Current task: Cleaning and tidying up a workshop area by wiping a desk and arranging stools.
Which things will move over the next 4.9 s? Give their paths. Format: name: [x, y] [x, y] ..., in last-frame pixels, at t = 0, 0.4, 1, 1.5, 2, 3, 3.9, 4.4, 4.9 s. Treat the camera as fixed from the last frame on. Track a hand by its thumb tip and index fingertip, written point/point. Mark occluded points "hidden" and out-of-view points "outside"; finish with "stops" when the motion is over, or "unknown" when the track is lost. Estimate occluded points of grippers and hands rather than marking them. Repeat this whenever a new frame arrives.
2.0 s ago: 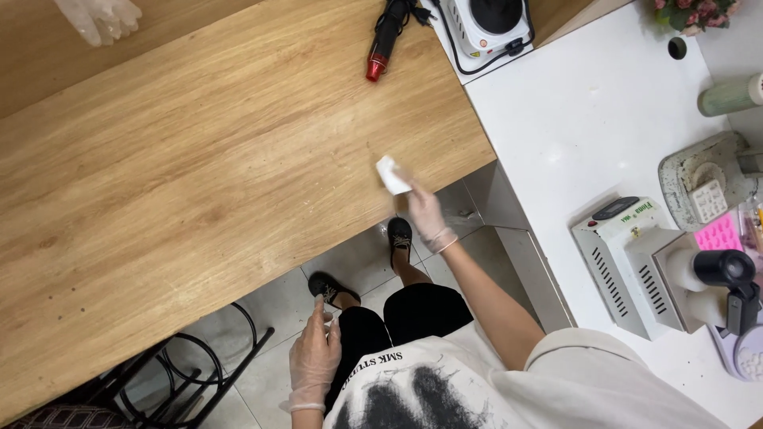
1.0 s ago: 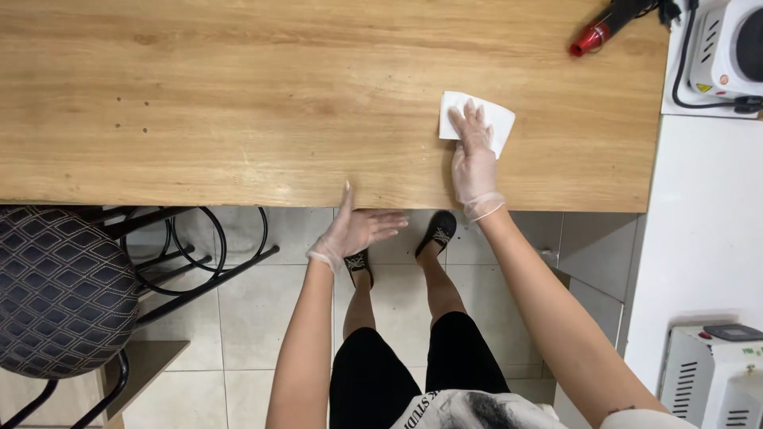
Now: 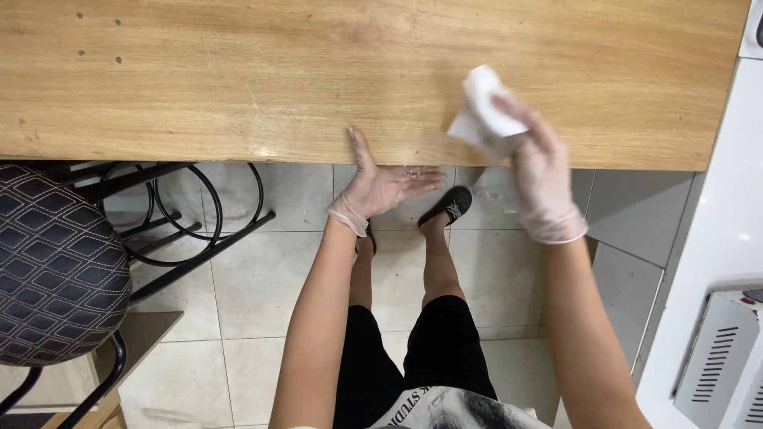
white folded paper towel: [486, 111] [541, 76] [416, 151] [482, 78] [366, 185] [480, 230] [713, 396] outside hidden
left hand: [345, 134]/[429, 159] [344, 133]/[430, 164] [343, 131]/[424, 145] [329, 132]/[416, 160] [317, 133]/[402, 157] [340, 147]/[389, 186] outside outside outside
right hand: [517, 141]/[493, 105] [525, 93]/[516, 63] [435, 182]/[420, 151] [477, 84]/[461, 66] [399, 209]/[364, 184] [501, 260]/[483, 229] outside/[721, 397] outside/[654, 428] unknown

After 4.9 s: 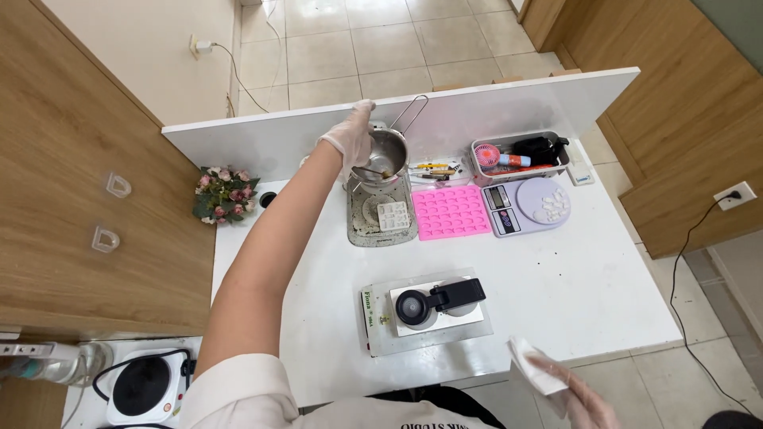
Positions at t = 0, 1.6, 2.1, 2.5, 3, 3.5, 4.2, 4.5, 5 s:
white folded paper towel: hidden [515, 369] outside outside outside outside outside outside outside

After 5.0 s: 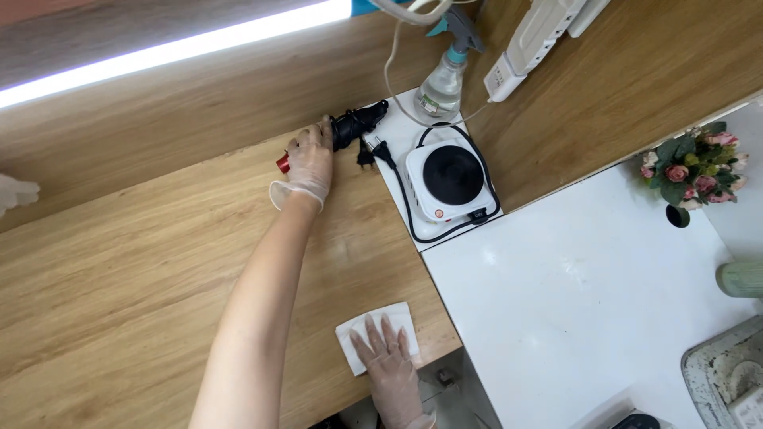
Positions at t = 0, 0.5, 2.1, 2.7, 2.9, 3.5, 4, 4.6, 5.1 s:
white folded paper towel: [377, 336] [375, 312] [348, 365] [289, 304] [301, 396] [201, 203] [208, 252] [292, 301] outside
black heat gun with red nozzle: [334, 135] [354, 115] [388, 103] stops
left hand: [318, 150]/[322, 115] [329, 137]/[328, 97] unknown
right hand: [374, 360]/[355, 330] [381, 340]/[350, 308] [359, 373]/[320, 368] [299, 323]/[263, 307] [319, 426]/[274, 403] [224, 228]/[180, 209] [198, 270]/[207, 253] [314, 320]/[278, 321] outside

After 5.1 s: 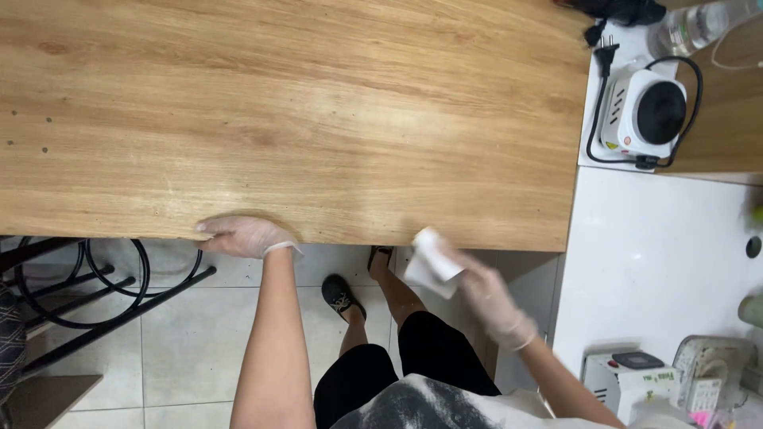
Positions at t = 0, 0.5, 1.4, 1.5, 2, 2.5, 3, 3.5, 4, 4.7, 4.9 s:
white folded paper towel: [434, 262] [445, 217] [360, 188] [330, 246] [528, 127] [165, 197] [137, 284] [98, 263] [95, 288] [400, 260] [519, 174]
left hand: [193, 223]/[196, 223] [201, 226]/[199, 227] [195, 228]/[198, 234] [187, 247]/[192, 244] [209, 354]/[221, 331] [157, 336]/[184, 311] [59, 325]/[128, 295] [81, 287]/[107, 261] [82, 276]/[122, 254] [380, 258]/[378, 243] [409, 274]/[395, 255]
right hand: [467, 269]/[443, 247] [436, 235]/[424, 212] [361, 212]/[336, 187] [343, 271]/[311, 256] [522, 124]/[525, 104] [167, 227]/[129, 191] [143, 280]/[139, 261] [111, 291]/[107, 255] [110, 342]/[29, 303] [415, 254]/[412, 243] [524, 190]/[532, 175]

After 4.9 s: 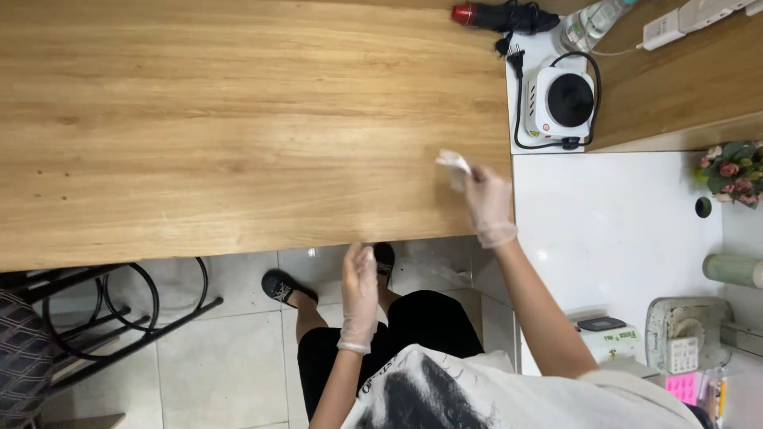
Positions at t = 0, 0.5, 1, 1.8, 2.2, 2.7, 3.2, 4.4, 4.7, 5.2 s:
white folded paper towel: [454, 166] [444, 209] [438, 142] [489, 190] [445, 53] [417, 205] [405, 35] [363, 215] [337, 60] [333, 213]
left hand: [369, 260]/[360, 247] [261, 260]/[267, 261] [241, 245]/[245, 234] [238, 247]/[240, 237] [242, 254]/[245, 246] [244, 248]/[248, 243] [249, 244]/[255, 237] [244, 240]/[252, 237] [243, 244]/[250, 238] [243, 250]/[251, 240]
right hand: [460, 178]/[465, 166] [445, 214]/[430, 195] [440, 156]/[425, 135] [486, 200]/[475, 177] [449, 73]/[433, 49] [421, 214]/[404, 195] [410, 54]/[394, 32] [377, 226]/[355, 221] [341, 84]/[335, 77] [345, 221]/[322, 214]

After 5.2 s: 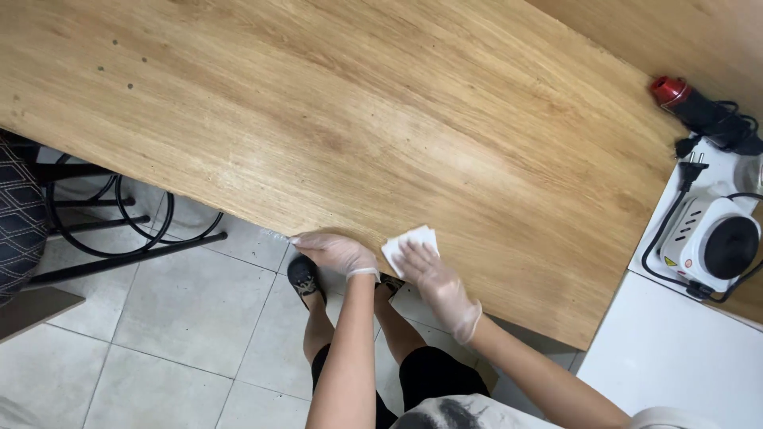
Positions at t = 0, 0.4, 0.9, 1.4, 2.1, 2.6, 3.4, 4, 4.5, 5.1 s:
white folded paper towel: [410, 250] [505, 44] [368, 248] [477, 40] [513, 65] [351, 220] [310, 211] outside [263, 193] outside
left hand: [294, 242]/[302, 227] [172, 205]/[200, 176] [110, 183]/[134, 161] [111, 169]/[142, 161] [114, 172]/[147, 166] [113, 173]/[151, 163] [106, 162]/[152, 157] [112, 158]/[161, 163] [103, 158]/[151, 161] [117, 160]/[153, 166]
right hand: [418, 265]/[399, 247] [487, 62]/[481, 39] [375, 264]/[353, 244] [468, 54]/[470, 44] [500, 85]/[501, 64] [359, 235]/[337, 217] [312, 223]/[295, 204] outside [273, 212]/[246, 181] outside

